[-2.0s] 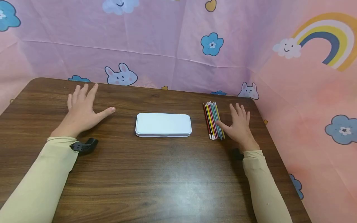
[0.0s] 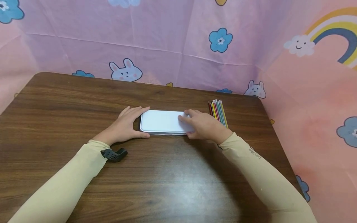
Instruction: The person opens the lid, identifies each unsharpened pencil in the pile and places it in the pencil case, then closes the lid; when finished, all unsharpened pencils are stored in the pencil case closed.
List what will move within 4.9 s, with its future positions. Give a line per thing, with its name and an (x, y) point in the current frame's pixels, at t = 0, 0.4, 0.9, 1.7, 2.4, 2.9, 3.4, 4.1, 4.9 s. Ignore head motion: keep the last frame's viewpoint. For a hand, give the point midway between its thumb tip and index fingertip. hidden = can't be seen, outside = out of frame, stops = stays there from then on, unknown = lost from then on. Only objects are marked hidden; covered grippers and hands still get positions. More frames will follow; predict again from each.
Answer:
white hinged pencil case: (167, 122) (167, 122) (167, 121) (167, 117) (167, 117) (170, 116) (170, 111) stops
left hand: (145, 121) (145, 121) (145, 120) (145, 116) (144, 114) (143, 113) (143, 112) (143, 114) (144, 116)
right hand: (178, 127) (178, 126) (178, 126) (177, 122) (176, 117) (183, 109) (189, 95) (190, 91) (187, 98)

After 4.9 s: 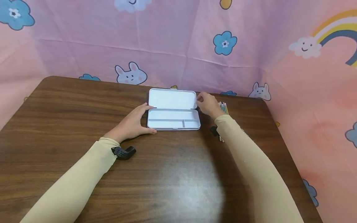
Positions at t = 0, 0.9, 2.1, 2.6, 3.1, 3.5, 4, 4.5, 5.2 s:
yellow unsharpened pencil: hidden (231, 124) (231, 122) (236, 123) (240, 121) (234, 112) (205, 107) (177, 112) (174, 117)
right hand: (191, 100) (209, 105) (226, 126) (233, 129) (238, 130) (234, 123) (210, 117) (185, 116) (178, 117)

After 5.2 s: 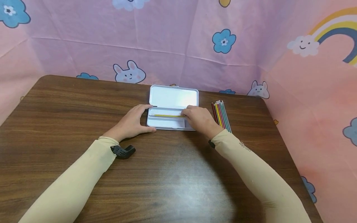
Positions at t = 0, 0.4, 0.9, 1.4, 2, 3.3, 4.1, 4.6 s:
green unsharpened pencil: (227, 119) (227, 119) (227, 119) (227, 119) (227, 119) (231, 120) (233, 119) (234, 118)
right hand: (177, 116) (178, 117) (177, 118) (186, 117) (225, 115) (227, 125) (235, 129) (238, 128)

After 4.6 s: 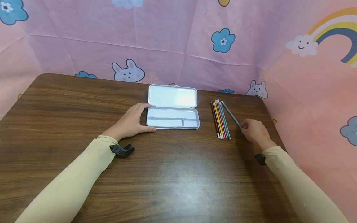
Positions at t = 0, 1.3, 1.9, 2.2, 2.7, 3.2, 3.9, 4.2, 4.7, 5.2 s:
green unsharpened pencil: (233, 118) (189, 109) (173, 114) (172, 113) (172, 115) stops
right hand: (236, 128) (201, 116) (187, 116) (186, 115) (182, 115) (180, 115) (178, 115) (177, 114) (192, 107) (222, 112)

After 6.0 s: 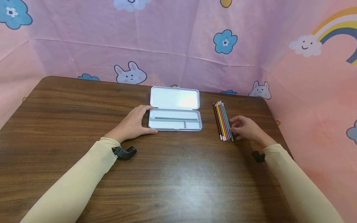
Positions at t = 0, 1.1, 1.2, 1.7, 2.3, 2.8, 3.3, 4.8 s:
green unsharpened pencil: (228, 122) (232, 122) (233, 123) (235, 123) (235, 122) (236, 118) (222, 109) (177, 112)
right hand: (224, 126) (228, 128) (230, 129) (234, 131) (235, 131) (237, 129) (226, 120) (183, 116)

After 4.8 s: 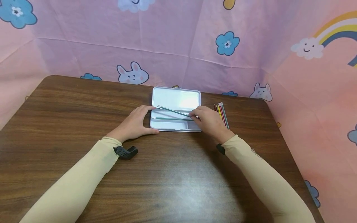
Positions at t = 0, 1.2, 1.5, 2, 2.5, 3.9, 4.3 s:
right hand: (185, 117) (179, 117) (179, 116) (180, 117) (206, 113) (227, 129) (227, 129)

